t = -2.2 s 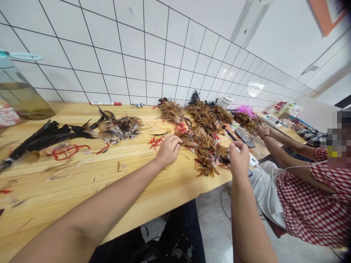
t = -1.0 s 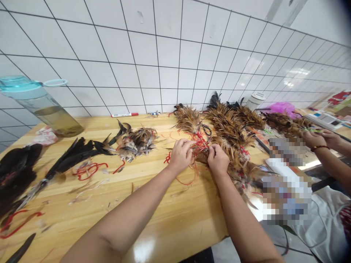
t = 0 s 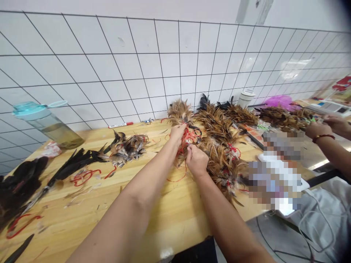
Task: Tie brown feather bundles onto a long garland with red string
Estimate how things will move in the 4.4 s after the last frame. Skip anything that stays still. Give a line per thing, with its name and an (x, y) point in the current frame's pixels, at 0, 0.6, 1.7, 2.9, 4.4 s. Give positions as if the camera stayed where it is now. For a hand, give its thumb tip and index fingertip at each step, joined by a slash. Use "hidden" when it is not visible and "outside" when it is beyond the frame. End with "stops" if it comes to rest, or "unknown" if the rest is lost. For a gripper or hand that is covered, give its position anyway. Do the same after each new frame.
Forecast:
long brown feather garland: (179, 105) (181, 70) (175, 114) (178, 122) (178, 122)
red binding string: (178, 162) (178, 162) (178, 162) (167, 168) (163, 163)
right hand: (189, 149)/(188, 150) (189, 147)/(193, 141) (186, 153)/(189, 153) (200, 141)/(205, 138) (173, 159)/(180, 157)

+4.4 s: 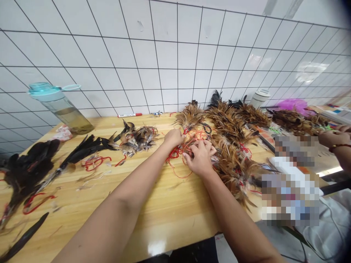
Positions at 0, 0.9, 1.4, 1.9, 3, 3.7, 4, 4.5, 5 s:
long brown feather garland: (190, 117) (188, 58) (201, 80) (182, 46) (265, 66) (168, 93) (164, 116) (164, 102) (180, 110)
red binding string: (176, 156) (153, 160) (132, 179) (107, 167) hidden (103, 177) (154, 169) (154, 179) (146, 184)
left hand: (186, 137)/(182, 139) (181, 122)/(176, 124) (184, 142)/(181, 146) (171, 138)/(183, 141) (127, 116)/(126, 115) (170, 124)/(173, 129) (175, 133)/(173, 138) (179, 142)/(181, 142) (182, 148)/(184, 149)
right hand: (184, 154)/(190, 152) (198, 144)/(199, 143) (185, 125)/(183, 128) (164, 114)/(171, 118) (254, 75)/(245, 108) (161, 118)/(171, 129) unknown

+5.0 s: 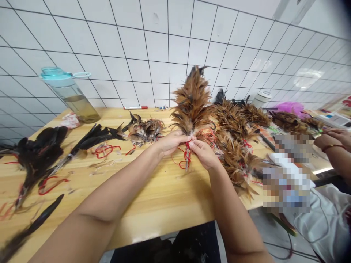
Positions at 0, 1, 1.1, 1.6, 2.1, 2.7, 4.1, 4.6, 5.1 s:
long brown feather garland: (192, 104) (245, 102) (251, 107) (251, 101) (233, 98) (202, 98) (194, 111) (194, 109) (195, 108)
red binding string: (184, 159) (193, 158) (194, 159) (185, 155) (182, 151) (185, 152) (178, 151) stops
small brown feather bundle: hidden hidden hidden hidden hidden hidden (258, 168) (255, 166) (230, 135)
left hand: (195, 139)/(195, 140) (207, 158)/(206, 153) (207, 158)/(205, 159) (201, 145)/(200, 153) (186, 134)/(188, 132) (198, 139)/(194, 139) (245, 175)/(242, 176) (240, 171)/(241, 174) (227, 134)/(222, 137)
right hand: (188, 144)/(185, 145) (215, 131)/(214, 138) (217, 130)/(218, 137) (215, 131)/(215, 137) (209, 135)/(209, 140) (192, 141)/(190, 145) (188, 137)/(188, 145) unknown

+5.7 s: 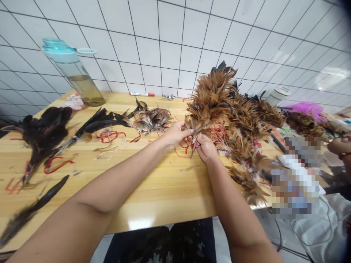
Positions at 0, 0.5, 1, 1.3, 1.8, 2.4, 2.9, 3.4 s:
long brown feather garland: (211, 99) (210, 100) (212, 90) (227, 90) (219, 95) (227, 102) (238, 99) hidden
red binding string: (184, 145) (184, 145) (184, 145) (193, 140) (190, 142) (190, 143) (183, 143) (188, 145)
left hand: (198, 132)/(192, 129) (193, 132)/(191, 128) (196, 137)/(194, 127) (200, 147)/(200, 139) (192, 137)/(192, 140) (194, 134)/(194, 137) (185, 135)/(191, 128) (197, 137)/(196, 140)

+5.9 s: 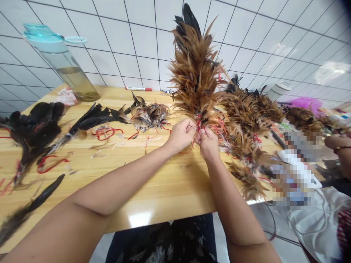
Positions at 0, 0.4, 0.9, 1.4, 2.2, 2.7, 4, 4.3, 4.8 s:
long brown feather garland: (196, 72) (219, 65) (224, 71) (249, 74) (242, 79) (232, 79) (188, 72) (196, 67) (211, 72)
red binding string: (190, 144) (190, 143) (186, 142) (178, 136) (178, 136) (178, 136) (178, 136) (186, 143) (184, 144)
small brown feather bundle: hidden hidden hidden (215, 144) (207, 139) (208, 123) (197, 120) (200, 119) hidden
left hand: (194, 128)/(194, 131) (199, 132)/(197, 133) (196, 133)/(193, 135) (208, 147)/(210, 149) (198, 146)/(199, 144) (195, 138)/(192, 134) (205, 132)/(200, 130) (206, 134)/(204, 131) (199, 130)/(197, 134)
right hand: (197, 126)/(202, 135) (210, 123)/(215, 133) (213, 125)/(219, 133) (225, 124)/(230, 131) (222, 123)/(227, 131) (217, 124)/(222, 132) (200, 130)/(202, 136) (202, 128)/(206, 135) (206, 125)/(210, 133)

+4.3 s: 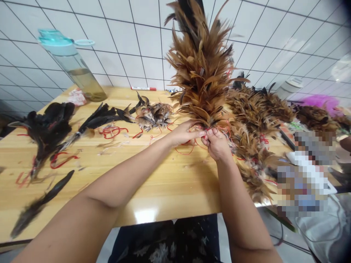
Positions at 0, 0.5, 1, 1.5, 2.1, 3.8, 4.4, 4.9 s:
long brown feather garland: (200, 66) (215, 71) (208, 83) (188, 97) (194, 85) (180, 75) (190, 70) (224, 66)
red binding string: (189, 143) (187, 143) (202, 133) (187, 147) (188, 146) (186, 142) (187, 148) (187, 148)
left hand: (209, 134)/(208, 131) (202, 130)/(200, 134) (205, 136)/(204, 139) (204, 134)/(202, 138) (206, 131)/(206, 135) (200, 127)/(194, 136) (202, 153)/(196, 153) (206, 129)/(198, 129)
right hand: (205, 128)/(210, 135) (210, 125)/(214, 133) (214, 129)/(214, 134) (212, 134)/(209, 134) (212, 132)/(208, 134) (196, 135)/(192, 140) (205, 148)/(196, 157) (206, 131)/(211, 141)

